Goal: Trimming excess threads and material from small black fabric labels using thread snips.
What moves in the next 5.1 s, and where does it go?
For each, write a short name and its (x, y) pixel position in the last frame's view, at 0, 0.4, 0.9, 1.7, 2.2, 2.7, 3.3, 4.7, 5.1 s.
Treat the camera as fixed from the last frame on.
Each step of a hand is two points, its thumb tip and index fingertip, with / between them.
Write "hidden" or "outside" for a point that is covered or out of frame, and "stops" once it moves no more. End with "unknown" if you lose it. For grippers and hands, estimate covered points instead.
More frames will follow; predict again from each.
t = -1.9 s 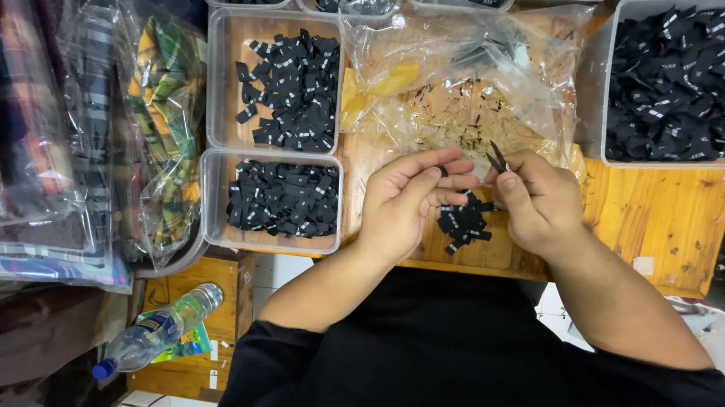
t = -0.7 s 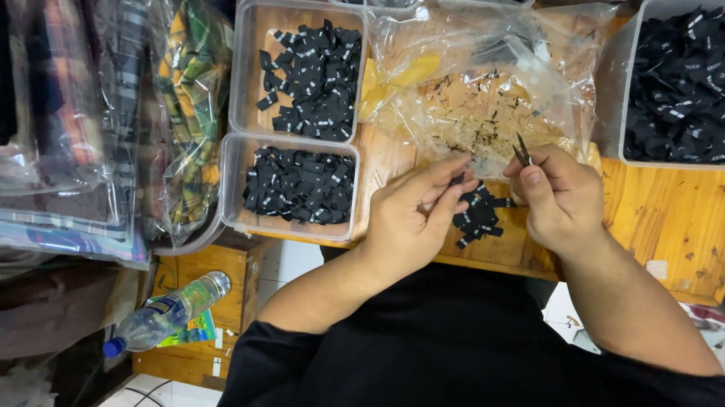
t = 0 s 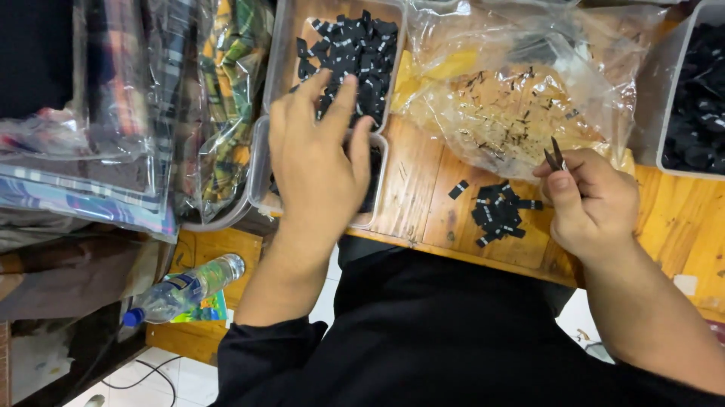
black metal thread snips: (558, 165) (560, 164) (552, 163) (536, 166) (534, 166) (533, 166) (533, 166) (532, 164) (564, 155)
small black fabric label: (458, 189) (475, 184) (500, 176) (527, 148) (521, 151) (523, 152) (521, 153) (522, 151) (519, 142)
left hand: (366, 115)/(350, 78) (445, 201)/(461, 178) (489, 181)/(495, 172) (521, 151)/(526, 140) (517, 155)/(519, 149) (519, 157)/(520, 148) (517, 158)/(520, 150) (513, 153)/(518, 146) (498, 152)/(522, 133)
right hand: (557, 173)/(543, 171) (557, 173)/(543, 171) (557, 172)/(536, 170) (546, 168)/(527, 178) (542, 168)/(523, 180) (540, 168)/(525, 182) (538, 166)/(525, 178) (544, 162)/(527, 178) (575, 159)/(542, 168)

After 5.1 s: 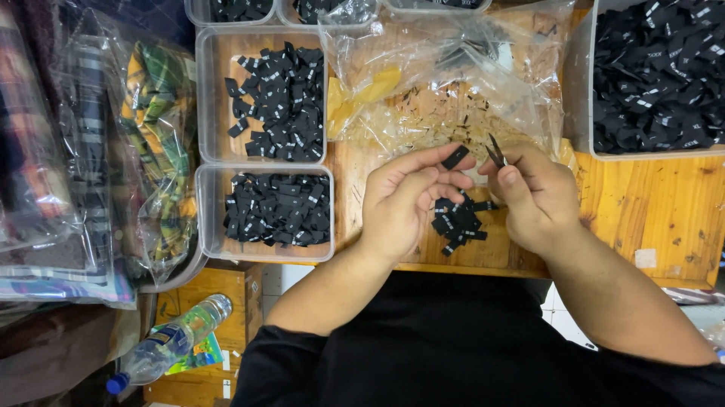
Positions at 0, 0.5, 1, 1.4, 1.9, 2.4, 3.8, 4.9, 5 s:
black metal thread snips: (501, 162) (498, 165) (500, 170) (501, 171) (500, 171) (505, 178) (507, 179) (479, 182) (478, 181)
small black fabric label: (454, 157) (455, 155) (459, 165) (454, 165) (462, 172) (469, 174) (476, 181) (454, 171) (454, 171)
left hand: (437, 169)/(456, 147) (427, 165)/(453, 146) (450, 167)/(451, 156) (452, 170)/(447, 157) (455, 173)/(452, 163) (467, 177)/(455, 168) (473, 187)/(475, 174) (450, 171)/(452, 162) (452, 172)/(453, 161)
right hand: (511, 165)/(484, 176) (501, 170)/(491, 151) (505, 178)/(495, 156) (503, 177)/(493, 156) (501, 177)/(492, 158) (480, 178)/(478, 169) (485, 184)/(484, 182) (477, 181)/(469, 183) (476, 183)/(469, 183)

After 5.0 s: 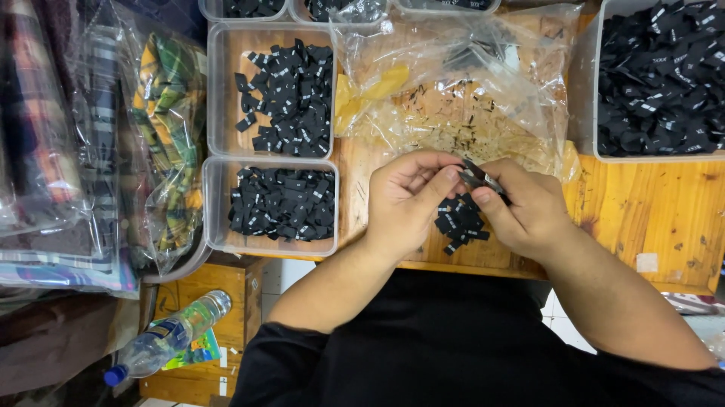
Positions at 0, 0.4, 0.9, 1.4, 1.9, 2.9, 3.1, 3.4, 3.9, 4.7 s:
right hand: (480, 180)/(473, 180) (482, 178)/(475, 183) (481, 178)/(475, 183) (494, 171)/(481, 183) (483, 177)/(475, 188) (492, 168)/(479, 185) (490, 171)/(479, 185) (484, 179)/(479, 188) stops

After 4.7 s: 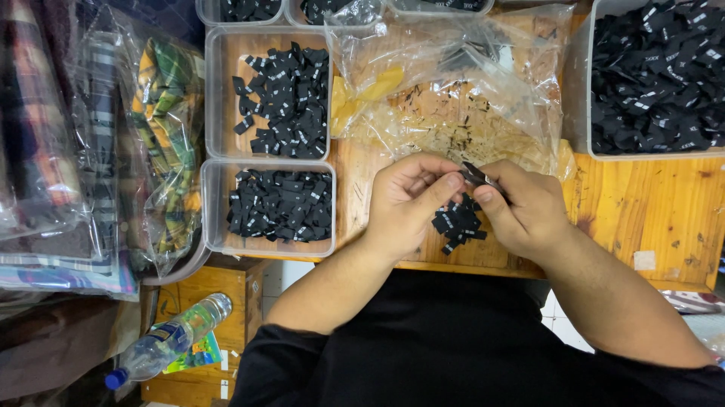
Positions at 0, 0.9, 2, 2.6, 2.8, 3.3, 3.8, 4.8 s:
black metal thread snips: (481, 176) (486, 179) (498, 176) (499, 183) (497, 184) (492, 167) (495, 179) (468, 175)
small black fabric label: (462, 173) (327, 205) hidden hidden hidden hidden hidden hidden
small black fabric label: hidden hidden hidden hidden hidden (444, 187) (452, 180) (442, 166)
left hand: (458, 176)/(458, 166) (326, 208)/(331, 194) (364, 223)/(379, 210) (444, 235)/(446, 214) (442, 230)/(446, 217) (439, 199)/(438, 180) (446, 181)/(447, 169) (434, 168)/(439, 158)
right hand: (482, 179)/(473, 184) (479, 179)/(476, 173) (490, 185)/(494, 162) (489, 192)/(491, 170) (486, 194)/(488, 171) (497, 177)/(486, 164) (476, 183)/(471, 177) (475, 176)/(462, 178)

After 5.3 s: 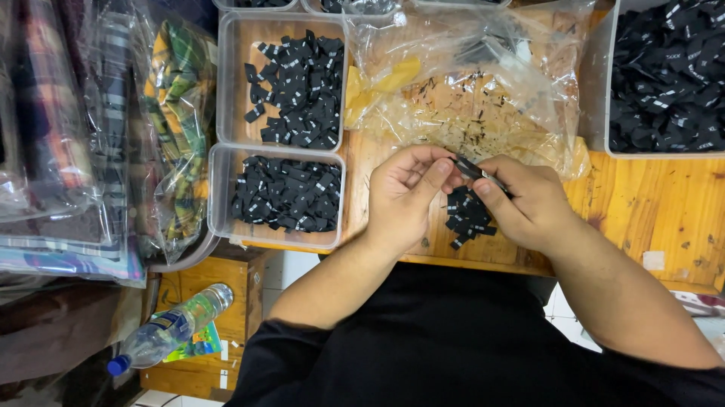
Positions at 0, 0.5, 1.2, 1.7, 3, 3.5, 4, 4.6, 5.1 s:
left hand: (448, 162)/(452, 155) (450, 163)/(454, 154) (451, 163)/(455, 155) (454, 169)/(456, 157) (451, 167)/(454, 157) (453, 171)/(456, 160) (453, 172)/(455, 161) (454, 169)/(453, 151) (443, 171)/(442, 167)

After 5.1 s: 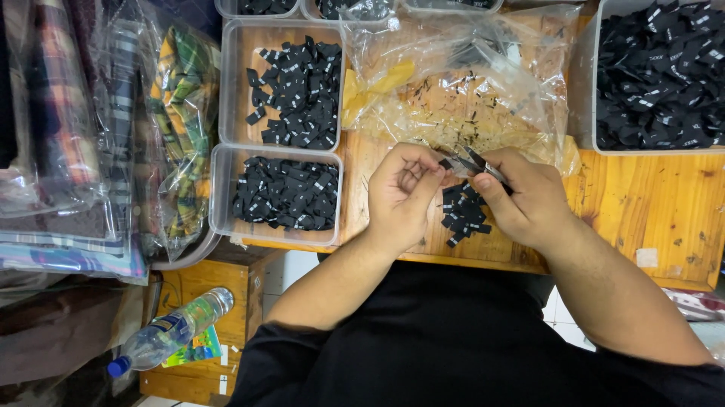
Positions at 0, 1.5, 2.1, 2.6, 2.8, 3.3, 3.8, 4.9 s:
small black fabric label: (445, 164) (448, 171) (449, 176) (448, 178) (439, 183) (440, 182) (448, 174) (454, 175)
left hand: (437, 166)/(435, 163) (458, 171)/(460, 160) (462, 174)/(466, 164) (459, 176)/(456, 174) (447, 180)/(440, 183) (444, 181)/(439, 181) (461, 177)/(456, 169) (464, 178)/(464, 166)

